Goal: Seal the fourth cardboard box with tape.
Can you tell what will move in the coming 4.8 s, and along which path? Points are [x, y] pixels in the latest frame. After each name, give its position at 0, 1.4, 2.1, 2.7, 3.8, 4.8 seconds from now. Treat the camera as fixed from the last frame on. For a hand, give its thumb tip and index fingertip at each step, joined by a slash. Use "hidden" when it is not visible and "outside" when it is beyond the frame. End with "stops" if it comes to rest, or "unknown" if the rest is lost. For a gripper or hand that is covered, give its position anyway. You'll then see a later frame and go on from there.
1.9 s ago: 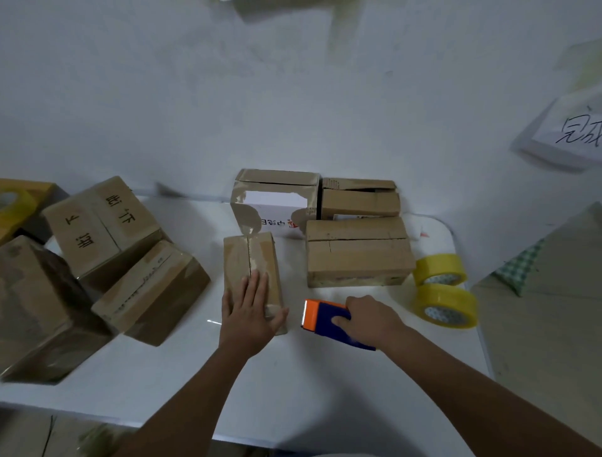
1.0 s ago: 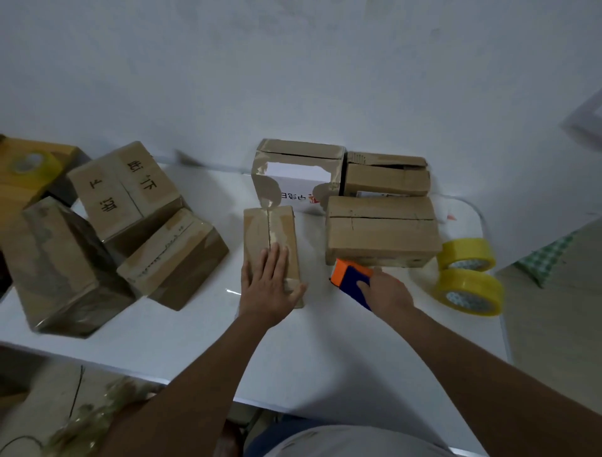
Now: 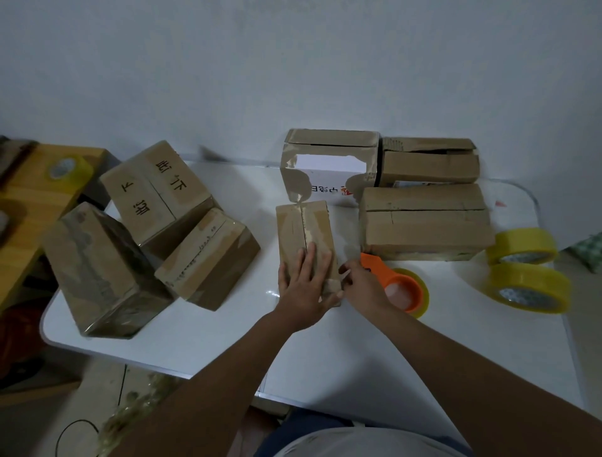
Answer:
narrow taped cardboard box: [308, 249] [306, 251] [308, 265] [318, 272] [319, 272] [307, 300]
left hand: [339, 290]/[328, 251] [328, 311]/[320, 253] [247, 301]/[267, 303] [267, 310]/[272, 312] [282, 323]/[287, 296] [259, 296]/[299, 277]
right hand: [339, 281]/[341, 273] [326, 299]/[316, 251] [293, 320]/[290, 272] [293, 321]/[294, 284] [292, 323]/[296, 285] [337, 282]/[347, 252]

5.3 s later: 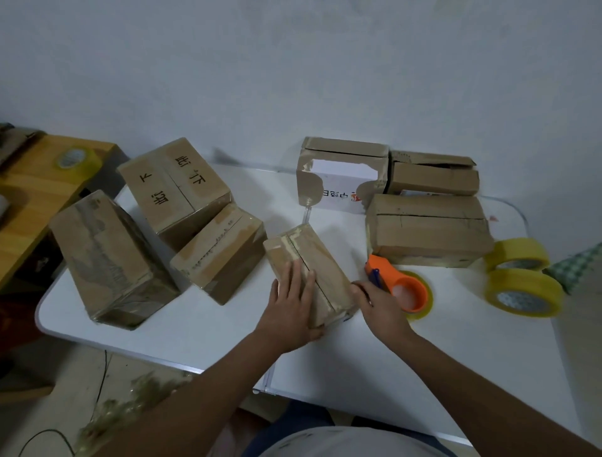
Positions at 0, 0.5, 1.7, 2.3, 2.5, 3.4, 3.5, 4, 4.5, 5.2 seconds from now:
narrow taped cardboard box: [310, 276] [308, 257] [322, 247] [322, 247] [322, 247] [322, 247] [322, 247] [322, 247] [322, 247] [315, 247]
orange and blue tape dispenser: [400, 287] [398, 285] [423, 320] [426, 335] [425, 322] [393, 304] [393, 301] [401, 291] [407, 282] [382, 299]
wide plain cardboard box: [429, 230] [429, 230] [430, 254] stops
left hand: [330, 329]/[310, 268] [306, 299]/[316, 269] [406, 269]/[406, 242] [386, 267]/[397, 251] [385, 268]/[386, 275] [345, 275]/[352, 282] [338, 274]/[345, 282] [285, 268]/[291, 271] [290, 274]/[288, 280] [289, 265]/[271, 261]
right hand: [353, 287]/[352, 288] [379, 293]/[381, 274] [435, 307]/[447, 325] [439, 325]/[450, 333] [440, 309]/[443, 322] [398, 288]/[404, 294] [394, 285]/[400, 290] [392, 277]/[405, 281] [395, 264]/[421, 275] [367, 273]/[395, 293]

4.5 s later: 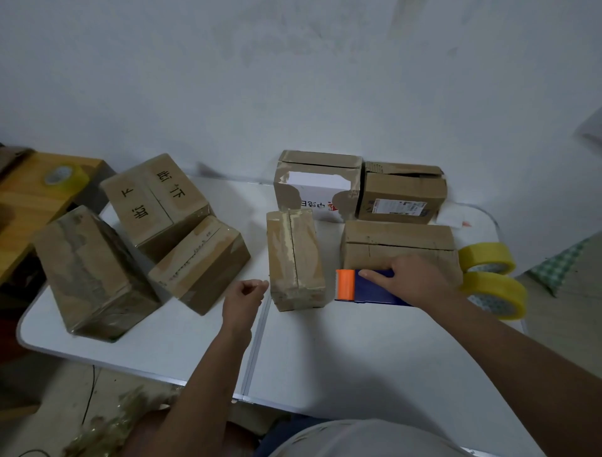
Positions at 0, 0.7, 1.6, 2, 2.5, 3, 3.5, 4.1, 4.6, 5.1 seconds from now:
narrow taped cardboard box: [295, 259] [289, 256] [287, 254] [289, 255] [292, 252] [279, 254] stops
orange and blue tape dispenser: [374, 287] [352, 306] [344, 302] [344, 305] [373, 316] [361, 310] [393, 318] [361, 316] stops
left hand: [264, 282]/[263, 289] [264, 274]/[247, 270] [241, 277]/[253, 253] [298, 277]/[313, 252] [311, 279]/[316, 254] [314, 281]/[305, 250] [311, 278]/[305, 248] [295, 262]/[299, 246] [296, 267]/[301, 248] [305, 293]/[300, 253]
right hand: [361, 270]/[389, 281] [337, 280]/[365, 299] [332, 282]/[361, 303] [334, 284]/[363, 305] [362, 303]/[388, 313] [358, 295]/[376, 304] [389, 301]/[406, 311] [325, 291]/[318, 297] [327, 285]/[328, 281] [314, 281]/[318, 266]

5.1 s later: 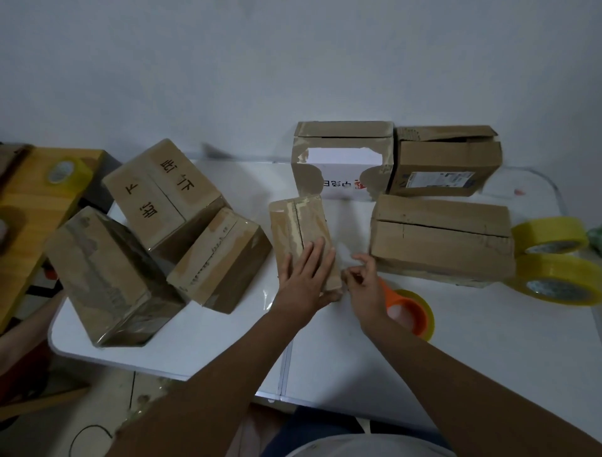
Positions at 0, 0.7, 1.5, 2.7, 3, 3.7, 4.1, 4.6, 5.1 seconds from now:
narrow taped cardboard box: [305, 249] [303, 248] [318, 267] [319, 265] [320, 265] [319, 265] [320, 266] [321, 251] [319, 245]
small cardboard box with a line of print: [220, 259] [220, 259] [220, 259] [220, 259] [220, 259] [220, 259] [220, 259] [255, 240] [249, 191]
left hand: [339, 291]/[330, 246] [338, 287]/[328, 243] [312, 259]/[315, 236] [277, 308]/[283, 315] [287, 305]/[292, 310] [291, 313]/[297, 297] [289, 312]/[285, 293] [263, 292]/[269, 253] [252, 220]/[256, 200]
right hand: [348, 275]/[351, 258] [331, 287]/[330, 261] [337, 312]/[344, 267] [297, 317]/[302, 273] [296, 317]/[300, 270] [295, 317]/[299, 269] [301, 321]/[299, 270] [310, 305]/[301, 253] [308, 278]/[305, 242]

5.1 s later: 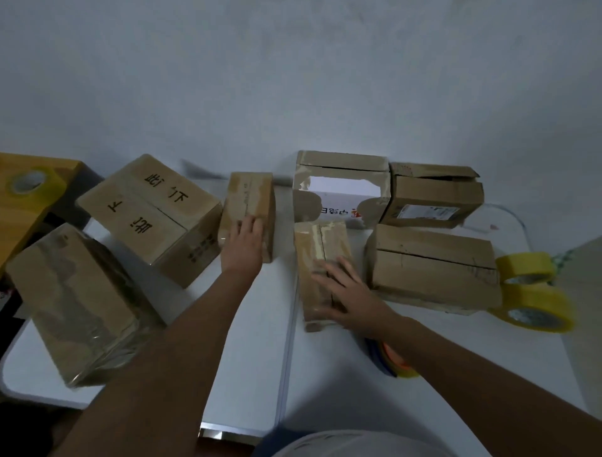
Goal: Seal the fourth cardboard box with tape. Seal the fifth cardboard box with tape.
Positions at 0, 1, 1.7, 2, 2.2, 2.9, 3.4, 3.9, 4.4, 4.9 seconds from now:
narrow taped cardboard box: [325, 273] [204, 297] stops
orange and blue tape dispenser: [394, 352] [394, 352] [396, 338] [419, 336] [496, 318] [508, 300] [434, 343] stops
wide plain cardboard box: [433, 269] [433, 269] [433, 269] [433, 269] [433, 269] [417, 305] [391, 340] stops
left hand: [253, 245]/[258, 225] [241, 279]/[250, 242] [299, 311]/[312, 289] [330, 304]/[341, 285] [385, 280]/[385, 249] [393, 322]/[396, 282] [362, 361]/[362, 321] [356, 294]/[367, 312] [367, 305]/[376, 305] [366, 300]/[374, 303]
right hand: [315, 308]/[311, 270] [318, 295]/[311, 303] [374, 357]/[386, 348] [425, 345]/[420, 344] [493, 298]/[478, 312] [502, 264]/[479, 285] [422, 317]/[427, 331] [428, 320]/[419, 319] [425, 321]/[418, 314] [423, 318]/[418, 319]

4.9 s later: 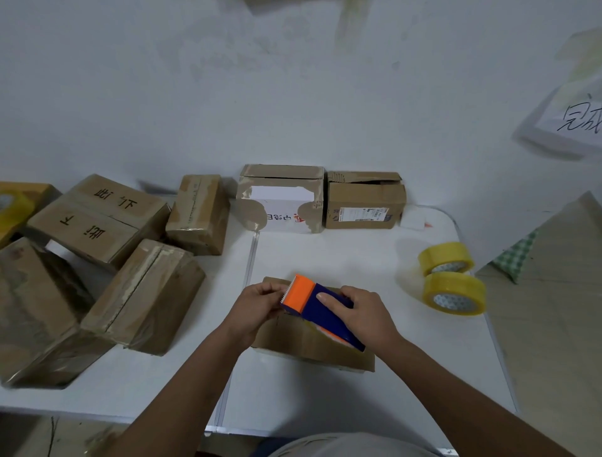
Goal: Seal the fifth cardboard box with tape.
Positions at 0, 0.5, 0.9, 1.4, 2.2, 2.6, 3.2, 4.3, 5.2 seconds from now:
orange and blue tape dispenser: [323, 311] [340, 310] [339, 316] [326, 314] [324, 312] [328, 315] [381, 326] [357, 338] [395, 348]
wide plain cardboard box: [313, 325] [313, 325] [313, 325] [313, 325] [314, 323] [313, 325] [314, 321] [291, 310] [298, 308]
left hand: [285, 287]/[294, 290] [252, 281]/[259, 281] [232, 289]/[239, 296] [250, 306]/[254, 313] [265, 310]/[263, 297] [292, 352]/[297, 283] [290, 354]/[297, 284] [305, 298]/[295, 269] [323, 300]/[314, 272]
right hand: [322, 295]/[330, 301] [334, 292]/[348, 301] [323, 298]/[347, 303] [314, 298]/[342, 304] [312, 295]/[340, 303] [313, 295]/[337, 302] [358, 305]/[388, 317] [348, 317]/[363, 330] [384, 333]/[401, 344]

